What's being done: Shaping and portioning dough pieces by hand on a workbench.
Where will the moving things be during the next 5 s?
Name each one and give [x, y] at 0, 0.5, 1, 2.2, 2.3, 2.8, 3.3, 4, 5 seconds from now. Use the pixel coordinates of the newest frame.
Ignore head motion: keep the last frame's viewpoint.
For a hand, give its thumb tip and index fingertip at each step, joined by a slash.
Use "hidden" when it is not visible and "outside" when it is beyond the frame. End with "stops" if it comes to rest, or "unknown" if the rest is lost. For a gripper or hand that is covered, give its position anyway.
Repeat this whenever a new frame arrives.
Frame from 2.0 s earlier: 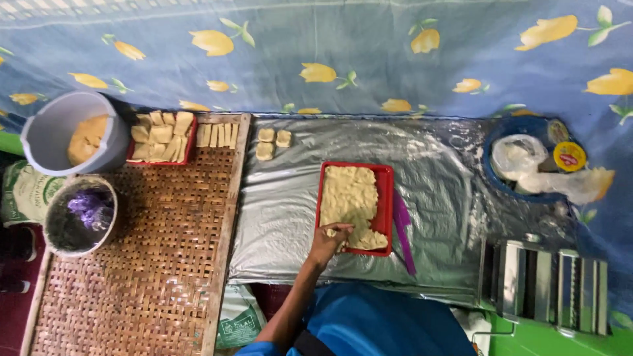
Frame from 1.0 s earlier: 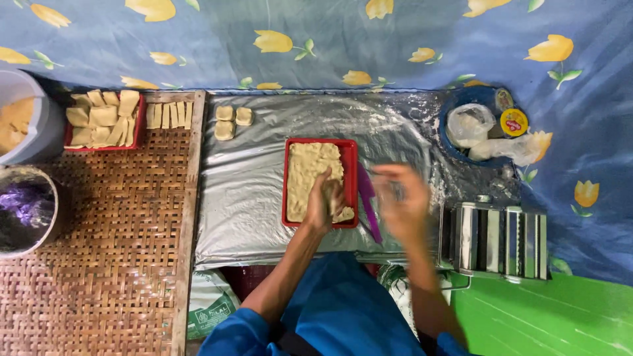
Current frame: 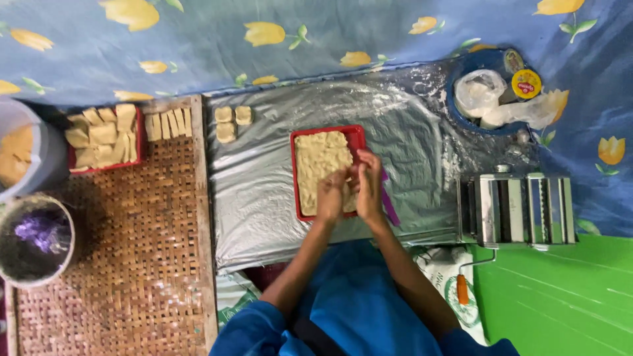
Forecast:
left hand: [344, 165]/[353, 174] [320, 153]/[332, 168] [309, 156]/[336, 174] [342, 171]/[343, 162] [342, 176]/[343, 164] [333, 167]/[337, 160] [328, 162]/[337, 160] [334, 170]/[327, 148] [333, 170]/[331, 151]
right hand: [362, 166]/[359, 156] [354, 207]/[352, 198] [360, 204]/[356, 198] [342, 182]/[341, 172] [338, 186]/[343, 170] [341, 187]/[338, 161] [341, 181]/[340, 160] [332, 185]/[330, 159] [328, 191]/[328, 164]

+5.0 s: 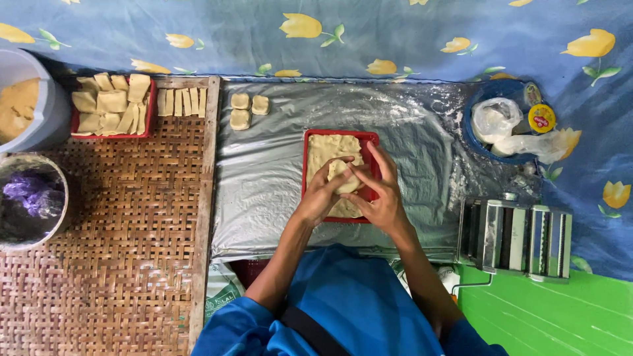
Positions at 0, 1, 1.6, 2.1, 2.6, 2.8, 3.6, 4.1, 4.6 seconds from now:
hand-shaped square dough piece: [343, 177] [362, 176] [352, 178] [353, 182] [352, 182] [359, 177] [354, 190] [353, 185] [345, 176]
left hand: [354, 173]/[353, 154] [357, 176]/[357, 172] [362, 174]/[357, 160] [361, 172]/[358, 171] [365, 183]/[357, 175] [369, 180]/[359, 172] [363, 184]/[358, 182] [366, 189]/[359, 174] [353, 183]/[339, 146]
right hand: [344, 193]/[349, 166] [349, 185]/[372, 154] [343, 185]/[358, 151] [338, 187]/[356, 152] [343, 182]/[350, 156] [343, 176]/[360, 158] [334, 208]/[337, 171] [336, 203]/[341, 162] [333, 199]/[346, 155]

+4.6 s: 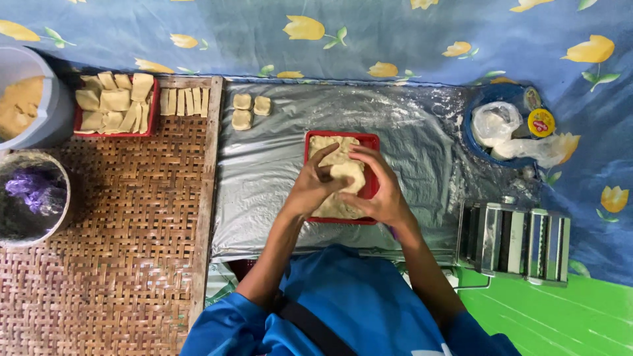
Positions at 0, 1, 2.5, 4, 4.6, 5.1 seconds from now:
left hand: [354, 185]/[341, 148] [358, 182]/[351, 166] [365, 191]/[358, 168] [353, 182]/[339, 158] [337, 172]/[346, 174] [329, 173]/[342, 175]
right hand: [335, 201]/[348, 157] [334, 200]/[338, 166] [334, 199]/[341, 169] [341, 188]/[352, 157] [334, 198]/[342, 165] [335, 196]/[352, 149]

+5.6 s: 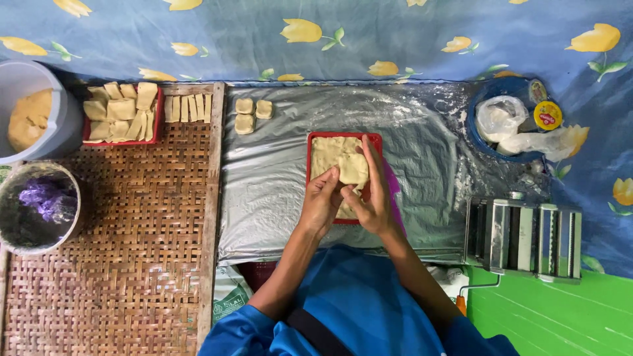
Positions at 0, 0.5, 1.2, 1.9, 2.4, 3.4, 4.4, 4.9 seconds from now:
hand-shaped square dough piece: [353, 170] [359, 185] [363, 179] [353, 184] [354, 182] [342, 188] [354, 182] [354, 181]
left hand: [338, 173]/[349, 168] [359, 189]/[359, 173] [344, 170]/[362, 175] [350, 175]/[356, 174] [350, 179]/[355, 177] [351, 189]/[343, 165] [334, 167]/[356, 174] [341, 171]/[357, 171]
right hand: [340, 189]/[363, 142] [337, 196]/[343, 164] [337, 192]/[346, 165] [333, 202]/[339, 168] [334, 193]/[339, 163] [331, 213]/[335, 167] [333, 200]/[340, 166] [336, 195]/[342, 161]

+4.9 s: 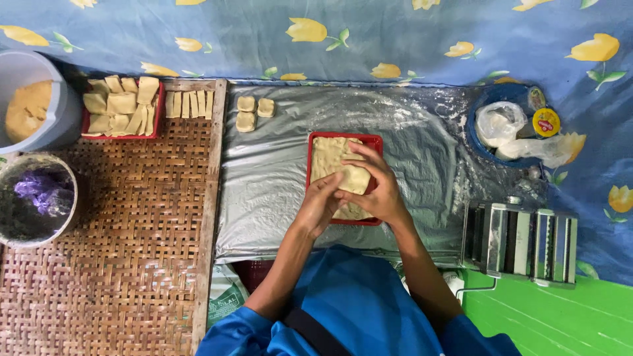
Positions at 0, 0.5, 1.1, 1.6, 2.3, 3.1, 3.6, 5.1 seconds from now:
hand-shaped square dough piece: [353, 180] [346, 182] [336, 182] [337, 182] [286, 151] [270, 126] [269, 132] [268, 123]
left hand: [340, 169]/[356, 171] [351, 178]/[352, 174] [341, 173]/[340, 174] [347, 175]/[343, 178] [296, 152]/[292, 149] [281, 125]/[262, 119] [280, 134]/[263, 126] [288, 158]/[284, 154]
right hand: [335, 194]/[342, 160] [333, 195]/[337, 160] [331, 196]/[332, 164] [330, 195]/[331, 165] [336, 193]/[345, 161] [340, 197]/[337, 180] [338, 197]/[333, 183] [349, 191]/[352, 177]

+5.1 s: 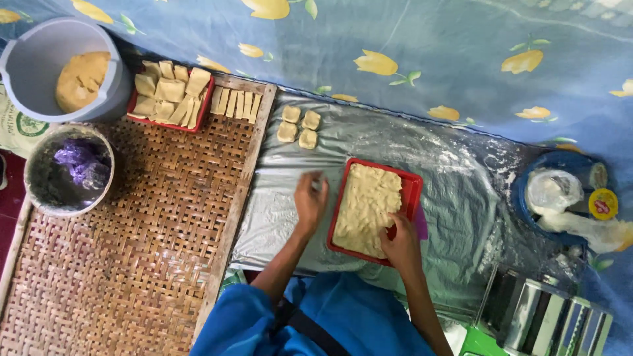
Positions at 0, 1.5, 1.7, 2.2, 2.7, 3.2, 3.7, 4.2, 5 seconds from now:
ragged lump of dough: hidden [386, 250] [388, 250] [389, 244] [403, 255] [405, 232] [386, 219] [380, 233] [382, 233]
left hand: [325, 181]/[322, 176] [382, 255]/[390, 237] [385, 254]/[391, 239] [381, 244]/[385, 236] [384, 247]/[386, 241] [411, 226]/[410, 209] [389, 204]/[389, 219] [384, 223]/[385, 228] [383, 221]/[384, 221]
right hand: [381, 230]/[387, 215] [381, 261]/[390, 248] [385, 259]/[389, 247] [391, 253]/[389, 250] [407, 259]/[403, 254] [407, 250]/[410, 225] [384, 264]/[388, 250] [380, 258]/[384, 244] [383, 255]/[385, 252]

